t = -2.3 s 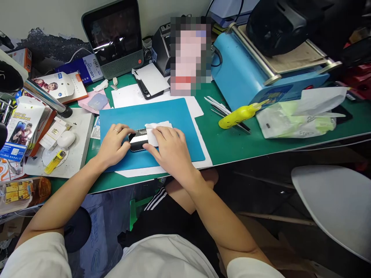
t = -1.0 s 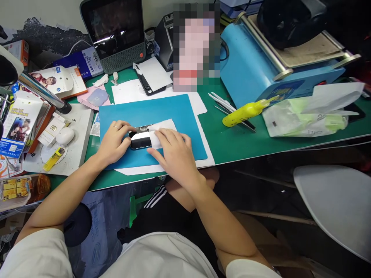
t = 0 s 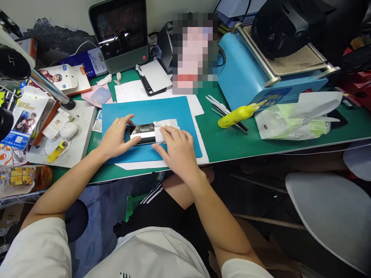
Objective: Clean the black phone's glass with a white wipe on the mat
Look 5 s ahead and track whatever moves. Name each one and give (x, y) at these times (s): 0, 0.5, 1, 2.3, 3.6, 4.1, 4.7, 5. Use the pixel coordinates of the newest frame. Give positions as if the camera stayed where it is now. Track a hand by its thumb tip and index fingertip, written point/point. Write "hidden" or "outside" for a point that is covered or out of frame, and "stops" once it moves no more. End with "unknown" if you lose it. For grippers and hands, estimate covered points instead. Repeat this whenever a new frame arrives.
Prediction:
white wipe: (164, 128) (169, 130) (169, 128) (163, 123) (169, 130) (174, 134) (163, 134) (162, 128)
left hand: (140, 139)/(136, 119) (145, 146)/(142, 116) (144, 145)/(139, 107) (145, 150)/(143, 119) stops
right hand: (153, 144)/(157, 130) (161, 138)/(162, 130) (156, 137)/(160, 128) (162, 132)/(157, 126) (172, 138)/(165, 134) (169, 148)/(167, 140) (157, 144)/(158, 135) (155, 143)/(156, 129)

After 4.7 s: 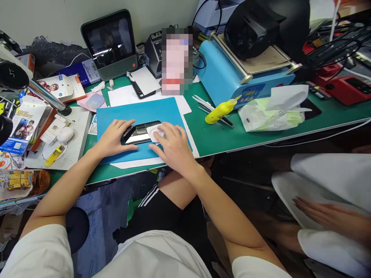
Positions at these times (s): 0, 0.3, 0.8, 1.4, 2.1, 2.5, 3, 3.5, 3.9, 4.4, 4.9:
white wipe: (154, 133) (153, 128) (156, 133) (156, 138) (150, 130) (147, 132) (146, 133) (147, 132) (144, 131) (146, 133) (147, 134)
left hand: (139, 150)/(136, 121) (139, 149)/(136, 121) (138, 146)/(136, 122) (138, 146)/(134, 124) (138, 144)/(134, 124) (137, 142)/(133, 124) (137, 142)/(134, 124) (138, 145)/(135, 126) (137, 145)/(135, 126) (137, 144)/(134, 125) (138, 148)/(136, 125)
right hand: (150, 143)/(150, 135) (148, 142)/(148, 129) (148, 146)/(148, 132) (147, 150)/(149, 136) (142, 143)/(146, 132) (138, 146)/(141, 132) (138, 148)/(142, 134) (139, 147)/(142, 135) (137, 143)/(141, 131) (138, 145)/(141, 133) (138, 147)/(142, 135)

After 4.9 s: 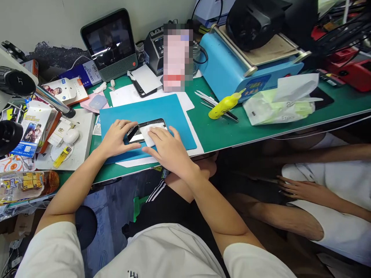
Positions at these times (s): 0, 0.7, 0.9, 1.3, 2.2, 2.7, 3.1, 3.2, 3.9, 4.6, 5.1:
white wipe: (150, 133) (146, 129) (148, 131) (154, 128) (139, 138) (131, 135) (160, 136) (160, 136) (132, 136) (155, 130) (131, 133)
left hand: (142, 147)/(138, 124) (139, 141)/(138, 124) (140, 144)/(138, 124) (141, 146)/(138, 123) (124, 125)/(131, 123) (122, 125)/(129, 123) (135, 132)/(134, 126) (135, 133)/(134, 125) (124, 126)/(133, 125) (126, 130)/(136, 128) (118, 125)/(130, 121)
right hand: (142, 146)/(145, 134) (138, 138)/(144, 130) (141, 142)/(146, 132) (149, 140)/(151, 128) (133, 154)/(137, 137) (121, 156)/(128, 136) (154, 152)/(155, 134) (153, 150)/(155, 132) (117, 164)/(127, 136) (147, 144)/(153, 128) (120, 150)/(130, 130)

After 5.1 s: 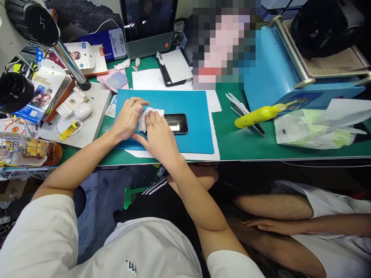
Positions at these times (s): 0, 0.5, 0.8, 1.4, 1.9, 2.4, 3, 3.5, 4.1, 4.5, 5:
white wipe: (148, 118) (163, 127) (185, 122) (188, 109) (185, 104) (192, 113) stops
clear glass screen protector: (174, 124) (174, 124) (174, 124) (174, 124) (174, 124) (174, 124) (174, 124) (174, 124) (174, 124) (174, 124) (183, 122)
left hand: (141, 106)/(150, 105) (146, 111)/(152, 111) (139, 121)/(147, 112) (147, 131)/(151, 118) (147, 134)/(149, 113) (147, 134)/(149, 108) (148, 134)/(151, 111) (148, 134)/(153, 107) (149, 133)/(154, 102) stops
right hand: (132, 135)/(146, 115) (166, 132)/(158, 131) (190, 122)/(185, 124) (194, 111)/(189, 103) (179, 115)/(171, 112) (154, 114)/(144, 118) (151, 113)/(144, 116) (151, 111)/(145, 117) (151, 109)/(145, 116) (152, 110)/(145, 115) (154, 112)/(145, 115)

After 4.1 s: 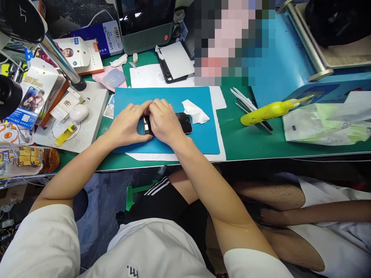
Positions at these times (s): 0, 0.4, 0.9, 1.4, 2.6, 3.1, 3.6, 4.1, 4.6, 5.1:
white wipe: (195, 112) (195, 112) (195, 112) (195, 112) (182, 112) (184, 112) stops
clear glass screen protector: (182, 124) (182, 124) (184, 122) (169, 110) (151, 106) (153, 103) stops
left hand: (149, 135)/(154, 102) (150, 134)/(155, 102) (151, 133)/(156, 101) (144, 107)/(142, 115) (143, 109)/(133, 93) unknown
right hand: (151, 110)/(145, 116) (152, 110)/(145, 116) (154, 112)/(145, 115) (209, 101)/(198, 98) (188, 116)/(183, 120) (190, 115)/(184, 120) (196, 115)/(184, 115) (193, 121)/(180, 120) (192, 128)/(178, 118) (180, 133)/(177, 118)

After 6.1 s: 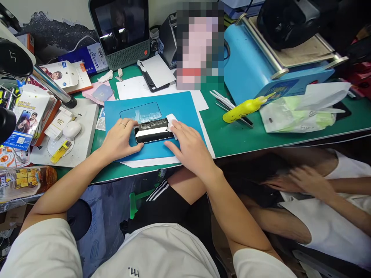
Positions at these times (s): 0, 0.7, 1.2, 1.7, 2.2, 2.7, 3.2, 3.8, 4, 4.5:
white wipe: (171, 121) (167, 123) (144, 123) (136, 130) (162, 135) (174, 131) (168, 114) (136, 119) (137, 122) (138, 135)
left hand: (142, 142)/(138, 129) (141, 143)/(137, 129) (140, 143)/(136, 125) (144, 148)/(139, 122) (146, 148)/(143, 121) (142, 142)/(139, 123) (142, 143)/(138, 124) (137, 142)/(139, 119) (137, 144)/(140, 120) (145, 149)/(146, 123)
right hand: (165, 141)/(166, 128) (160, 142)/(161, 127) (139, 150)/(143, 129) (128, 163)/(130, 137) (158, 157)/(158, 136) (168, 149)/(170, 132) (163, 133)/(166, 118) (134, 140)/(132, 125) (127, 146)/(130, 127) (131, 161)/(134, 140)

